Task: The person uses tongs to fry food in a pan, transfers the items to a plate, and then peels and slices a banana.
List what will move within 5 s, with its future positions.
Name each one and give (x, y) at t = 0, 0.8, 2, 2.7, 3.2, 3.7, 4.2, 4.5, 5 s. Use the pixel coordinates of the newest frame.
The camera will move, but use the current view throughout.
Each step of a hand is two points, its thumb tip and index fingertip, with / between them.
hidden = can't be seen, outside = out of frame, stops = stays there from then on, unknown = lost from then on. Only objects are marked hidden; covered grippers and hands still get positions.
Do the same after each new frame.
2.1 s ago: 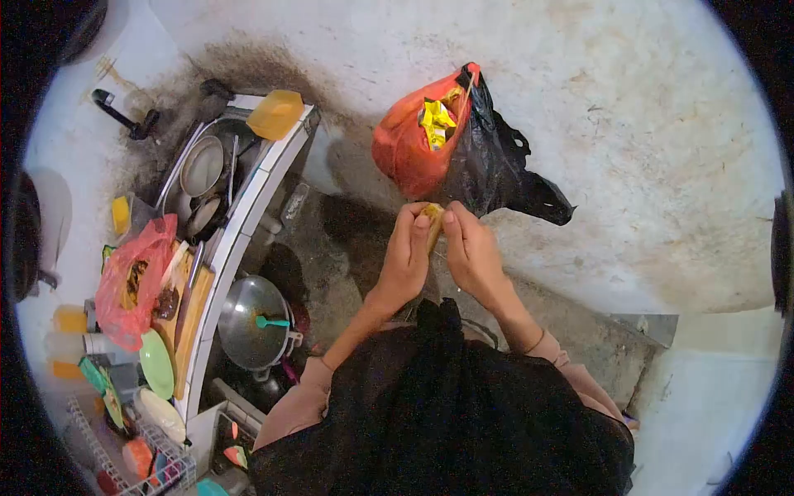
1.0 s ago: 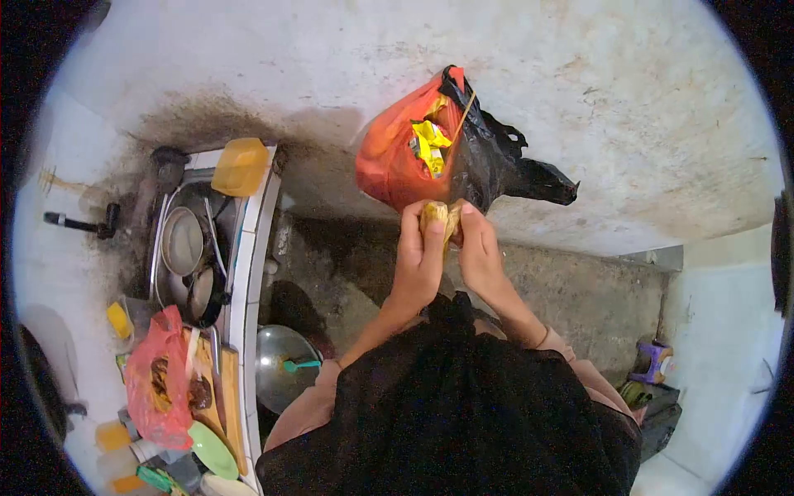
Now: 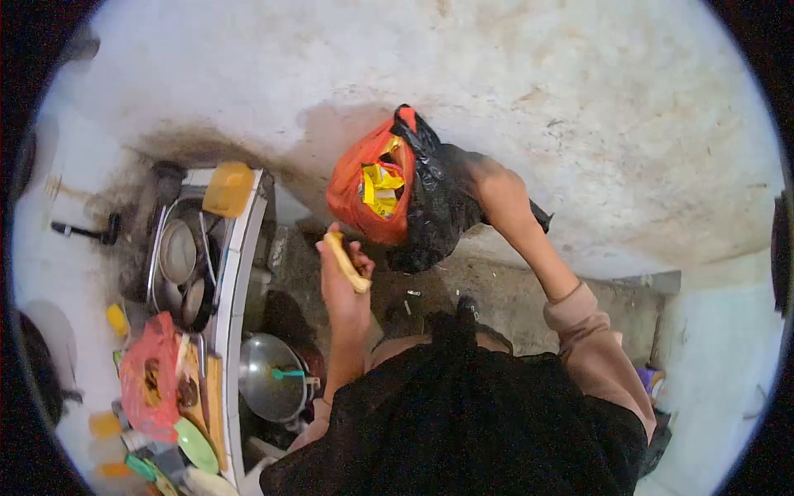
banana: (347, 262) (423, 274) (421, 295) (400, 304) (402, 286) (401, 274) (407, 277) (417, 289) (412, 305)
banana peel strip: hidden hidden (450, 267) (469, 172) (466, 186) hidden hidden hidden hidden
banana peel strip: hidden hidden hidden hidden hidden hidden hidden (430, 281) (477, 204)
left hand: (319, 244)/(335, 226) (407, 249)/(410, 238) (434, 300)/(431, 256) (405, 301)/(414, 275) (382, 269)/(401, 253) (377, 253)/(394, 248) (385, 259)/(396, 261) (397, 258)/(416, 254) (408, 281)/(432, 278)
right hand: (471, 178)/(475, 166) (435, 281)/(444, 274) (459, 255)/(460, 271) (471, 167)/(482, 166) (473, 179)/(474, 171) (433, 275)/(450, 265) (424, 289)/(436, 284) (436, 279)/(443, 278) (507, 202)/(508, 201)

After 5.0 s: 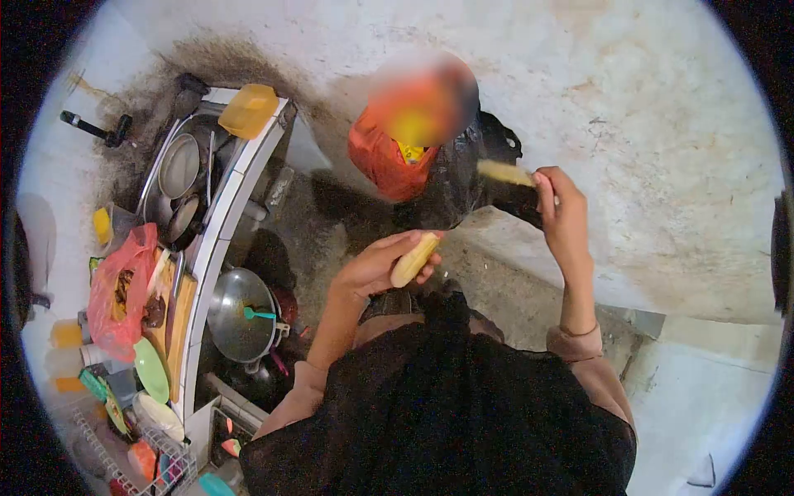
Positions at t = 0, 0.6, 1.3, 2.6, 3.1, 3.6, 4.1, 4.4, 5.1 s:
banana: (414, 259) (408, 250) (413, 242) (413, 220) (408, 224) (394, 233) (412, 241) (441, 247) (477, 273)
banana peel strip: (506, 174) (498, 159) hidden hidden hidden hidden hidden hidden hidden
left hand: (417, 232)/(440, 237) (405, 223)/(429, 225) (404, 212)/(431, 213) (418, 219)/(416, 202) (393, 202)/(410, 195) (384, 204)/(404, 199) (390, 217)/(416, 206) (427, 235)/(433, 216) (466, 255)/(473, 242)
right hand: (537, 179)/(537, 180) (506, 161)/(511, 153) (502, 161)/(507, 147) (425, 221)/(422, 216) (432, 237)/(435, 231) (511, 155)/(515, 155) (458, 253)/(457, 230) (457, 273)/(455, 257) (531, 209)/(529, 204)

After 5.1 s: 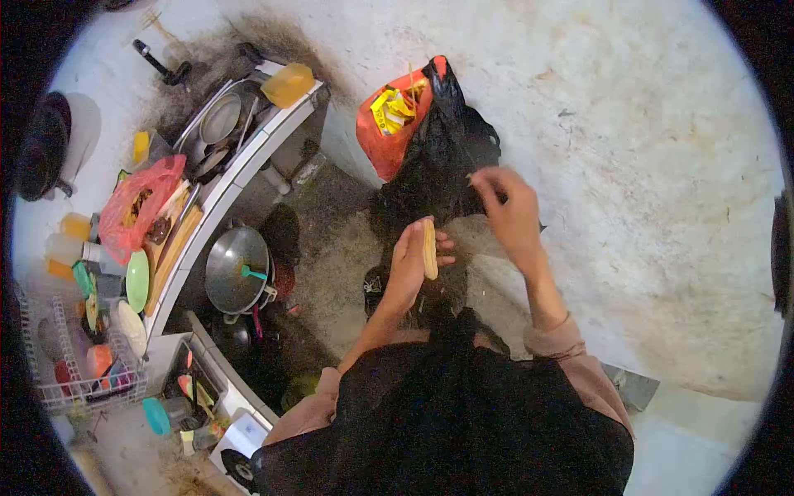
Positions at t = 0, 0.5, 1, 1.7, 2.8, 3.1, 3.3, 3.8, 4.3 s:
banana: (429, 248) (387, 262) (266, 271) (173, 327) (141, 268) (138, 265) (138, 263) (134, 257) (132, 253)
large kitchen knife: (172, 232) (172, 232) (172, 232) (177, 233) (164, 264) (164, 263) (165, 263) (164, 262) (159, 262)
left hand: (418, 225)/(434, 220) (368, 236)/(394, 236) (249, 256)/(258, 243) (162, 323)/(160, 314) (131, 273)/(131, 270) (130, 271)/(130, 265) (129, 269)/(129, 263) (125, 261)/(124, 256) (123, 258)/(123, 252)
right hand: (479, 184)/(480, 180) (489, 117)/(482, 109) (269, 220)/(259, 212) (191, 220)/(191, 211) (167, 231)/(168, 223) (167, 228)/(168, 221) (168, 227)/(170, 220) (165, 225)/(167, 218) (160, 226)/(164, 219)

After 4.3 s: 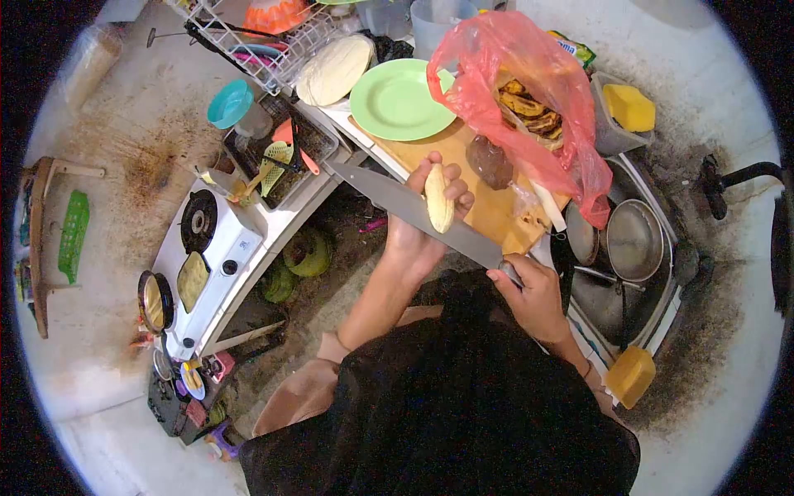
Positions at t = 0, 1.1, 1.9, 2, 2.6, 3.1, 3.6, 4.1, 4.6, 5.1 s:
banana: (438, 198) (429, 204) (435, 206) (436, 207) (435, 227) (434, 200) (434, 178) (448, 168) stops
large kitchen knife: (428, 218) (414, 190) (421, 172) (423, 170) (451, 160) (498, 155) (523, 187) (509, 236) (490, 223) (485, 204)
banana half slice: hidden hidden hidden hidden (460, 195) (438, 148) (460, 161) stops
left hand: (427, 160)/(442, 156) (416, 166)/(432, 164) (424, 172)/(447, 158) (424, 173)/(450, 160) (450, 200)/(456, 188) (440, 174)/(434, 153) (439, 157)/(434, 152) (444, 156)/(438, 136) (436, 175)/(428, 159) (426, 191)/(425, 185)
right hand: (490, 276)/(504, 267) (467, 249)/(480, 254) (465, 232)/(482, 239) (467, 230)/(486, 234) (491, 217)/(513, 214) (531, 216)/(548, 213) (554, 248)/(558, 257) (541, 277)/(557, 266) (523, 265)/(535, 254) (521, 245)/(540, 233)

